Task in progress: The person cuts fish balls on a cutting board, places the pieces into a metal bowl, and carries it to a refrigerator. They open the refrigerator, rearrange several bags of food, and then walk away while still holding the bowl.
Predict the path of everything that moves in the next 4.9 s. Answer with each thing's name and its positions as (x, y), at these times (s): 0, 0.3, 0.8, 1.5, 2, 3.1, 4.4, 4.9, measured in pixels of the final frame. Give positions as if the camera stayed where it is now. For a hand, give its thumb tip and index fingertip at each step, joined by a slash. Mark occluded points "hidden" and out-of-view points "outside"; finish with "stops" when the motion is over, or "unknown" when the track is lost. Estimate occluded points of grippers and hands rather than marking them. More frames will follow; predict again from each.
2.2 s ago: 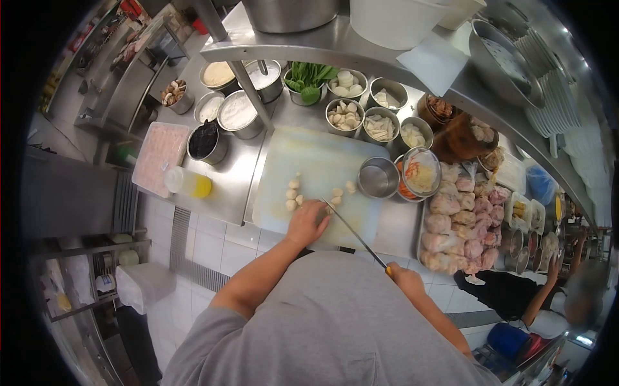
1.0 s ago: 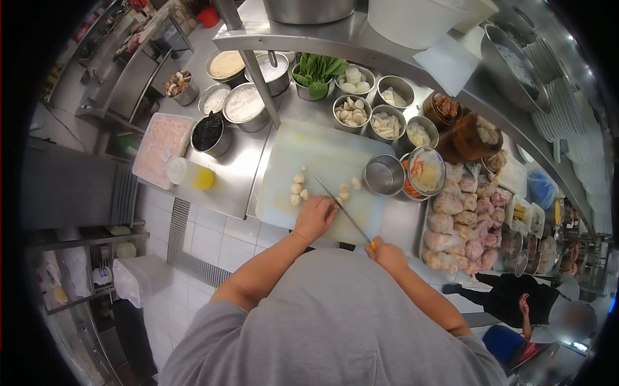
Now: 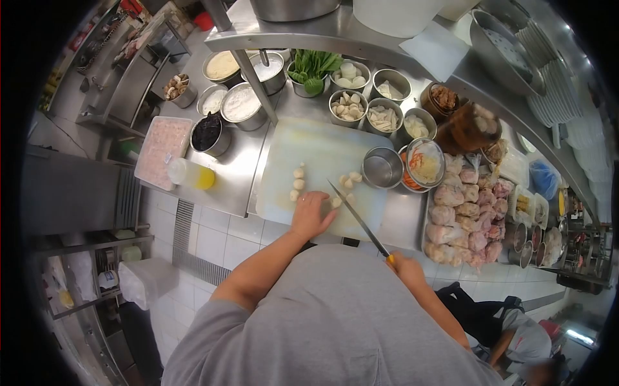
knife with yellow handle: (364, 224) (363, 230) (362, 230) (353, 215) (396, 214) (403, 218) (369, 223) (366, 220)
handful of cut fish ball pieces: (346, 186) (346, 186) (346, 186) (346, 186) (353, 182) (349, 105) hidden hidden
left hand: (333, 208)/(328, 196) (332, 210)/(332, 201) (332, 206)/(331, 198) (334, 205)/(331, 192) (363, 189)/(361, 168) (340, 108)/(337, 89) (340, 196)/(339, 187) (339, 193)/(338, 187)
right hand: (385, 261)/(392, 257) (389, 265)/(396, 263) (388, 267)/(394, 262) (373, 251)/(381, 247) (397, 256)/(405, 248) (398, 256)/(406, 251) (389, 258)/(395, 253) (386, 256)/(396, 256)

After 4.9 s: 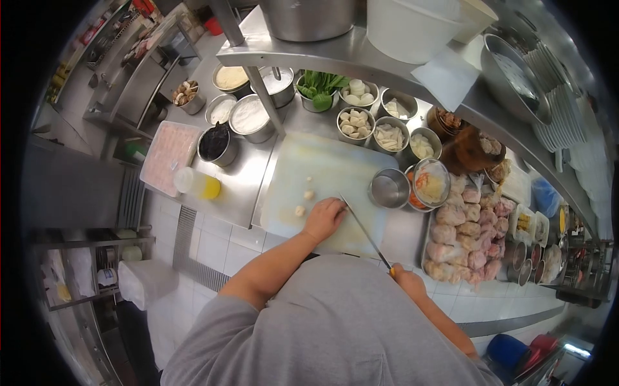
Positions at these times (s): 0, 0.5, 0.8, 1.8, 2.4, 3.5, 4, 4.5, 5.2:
knife with yellow handle: (368, 237) (362, 223) (366, 245) (362, 242) (355, 243) (356, 240) (365, 216) (394, 231) (399, 238)
handful of cut fish ball pieces: hidden (346, 202) (346, 202) (346, 202) (346, 202) (346, 202) (337, 208) (347, 196) (360, 116)
left hand: (343, 210)/(342, 204) (343, 212)/(343, 205) (310, 199)/(309, 186) (330, 218)/(329, 212) (301, 213)/(298, 204) (327, 222)/(326, 216) (334, 222)/(328, 197) (352, 203)/(354, 197) (375, 127)/(373, 120)
right hand: (387, 273)/(397, 274) (377, 260)/(387, 256) (388, 274)/(395, 269) (391, 273)/(393, 271) (385, 270)/(390, 266) (383, 268)/(388, 265) (376, 258)/(384, 253) (393, 270)/(400, 267) (388, 278)/(397, 277)

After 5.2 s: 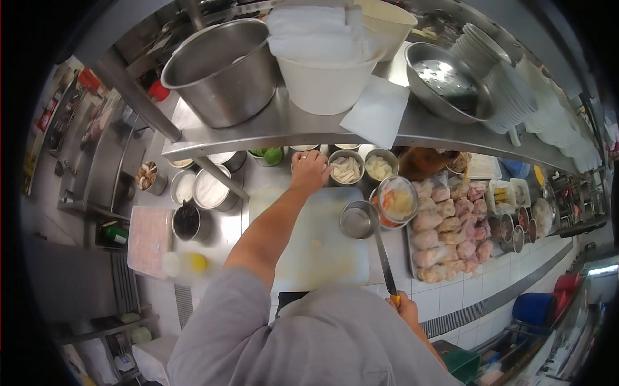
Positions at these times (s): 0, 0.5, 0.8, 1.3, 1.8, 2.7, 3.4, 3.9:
knife with yellow handle: (383, 259) (381, 260) (380, 260) (401, 297) (333, 250) (327, 251) stops
empty metal bowl: (358, 220) (358, 220) (358, 220) (358, 220) (358, 220) (358, 220) (310, 229) (252, 245)
left hand: (329, 166)/(325, 160) (323, 167)/(322, 154) (320, 173)/(321, 151) (314, 255)/(316, 248) (276, 233)/(277, 230) (321, 164)/(310, 150) (292, 236)/(284, 224) (242, 257)/(236, 251)
right hand: (386, 298)/(394, 294) (387, 298)/(395, 292) (389, 298)/(396, 291) (396, 299)/(401, 289) (363, 276)/(365, 258) (376, 268)/(381, 254) (347, 226)/(342, 205) (308, 220)/(303, 213)

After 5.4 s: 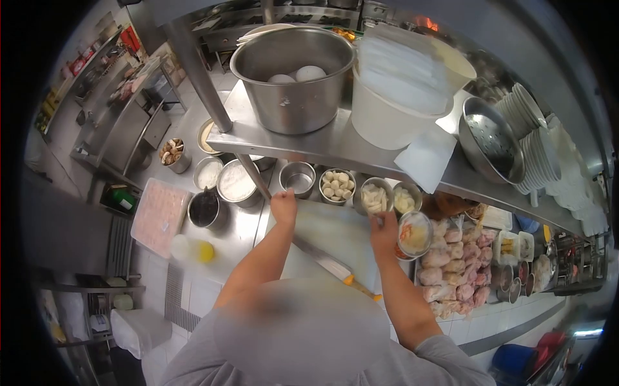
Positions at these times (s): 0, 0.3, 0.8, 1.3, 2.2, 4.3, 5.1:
metal bowl of pale sliced strips: (374, 198) (363, 243) (359, 245) (341, 260) (454, 332) (544, 330) (564, 313)
left hand: (290, 187)/(288, 197) (312, 214)/(308, 210) (344, 241)/(338, 243) (327, 259)/(329, 258) (450, 329)/(450, 328) (545, 327)/(545, 327) (565, 310)/(565, 310)
right hand: (370, 216)/(378, 214) (366, 261)/(374, 255) (353, 298)/(363, 289) (377, 349)/(385, 346) (405, 371)/(404, 370) (493, 379)/(490, 381) (521, 358)/(518, 361)

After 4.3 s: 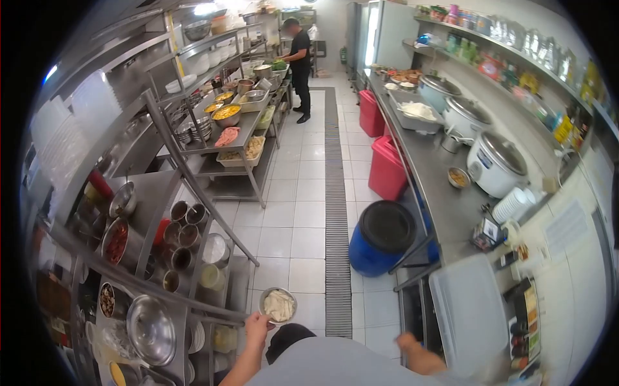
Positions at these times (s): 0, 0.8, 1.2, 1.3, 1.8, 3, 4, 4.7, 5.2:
metal bowl of pale sliced strips: (279, 306) (288, 156) (300, 138) (297, 135) (312, 96) (329, 65) (321, 56) (317, 53) (314, 51)
steel refrigerator door: hidden hidden hidden hidden (350, 42) (350, 42) (350, 42) (350, 42) (341, 26)
left hand: (267, 314)/(268, 315) (281, 160)/(278, 162) (294, 141)/(293, 141) (292, 137)/(292, 138) (307, 97)/(306, 97) (326, 66)/(324, 65) (319, 57)/(319, 57) (315, 53)/(315, 53) (312, 51)/(312, 51)
right hand: (392, 339)/(396, 340) (371, 262)/(375, 266) (375, 179)/(377, 182) (372, 149)/(374, 151) (368, 137)/(370, 142) (359, 102)/(361, 105) (357, 77)/(358, 78) (346, 58)/(347, 60) (346, 28)/(346, 27)

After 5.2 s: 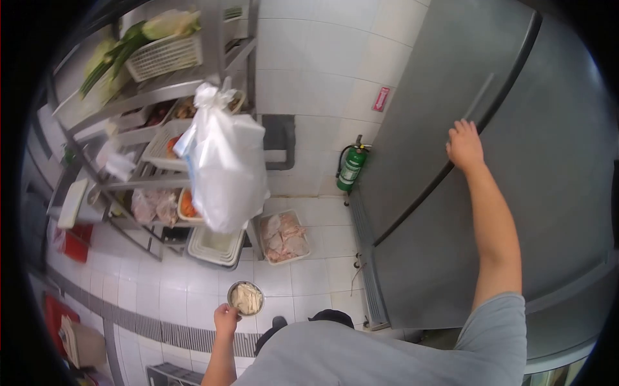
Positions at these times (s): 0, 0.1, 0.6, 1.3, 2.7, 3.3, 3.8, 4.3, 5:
metal bowl of pale sliced strips: (246, 298) (250, 283) (268, 257) (297, 226) (434, 146) (438, 151) (443, 140) (439, 130) (450, 164)
steel refrigerator door: (430, 125) (430, 122) (438, 116) (386, 72) (400, 37) stops
clear plastic bag of pale food: hidden hidden hidden (497, 111) (497, 111) (504, 127) (499, 120) (483, 117) (462, 115)
left hand: (236, 307)/(233, 311) (239, 291)/(237, 294) (260, 264)/(258, 266) (286, 226)/(284, 227) (458, 98)/(457, 95) (499, 126)/(508, 120) (490, 112)/(494, 103) (422, 135)/(424, 132) (427, 124)/(428, 123)
right hand: (450, 143)/(452, 131) (459, 133)/(460, 121) (456, 122)/(462, 122) (342, 87)/(344, 84) (426, 150)/(432, 150) (417, 159)/(435, 159) (432, 147)/(448, 153) (435, 133)/(446, 131) (445, 166)/(451, 166)

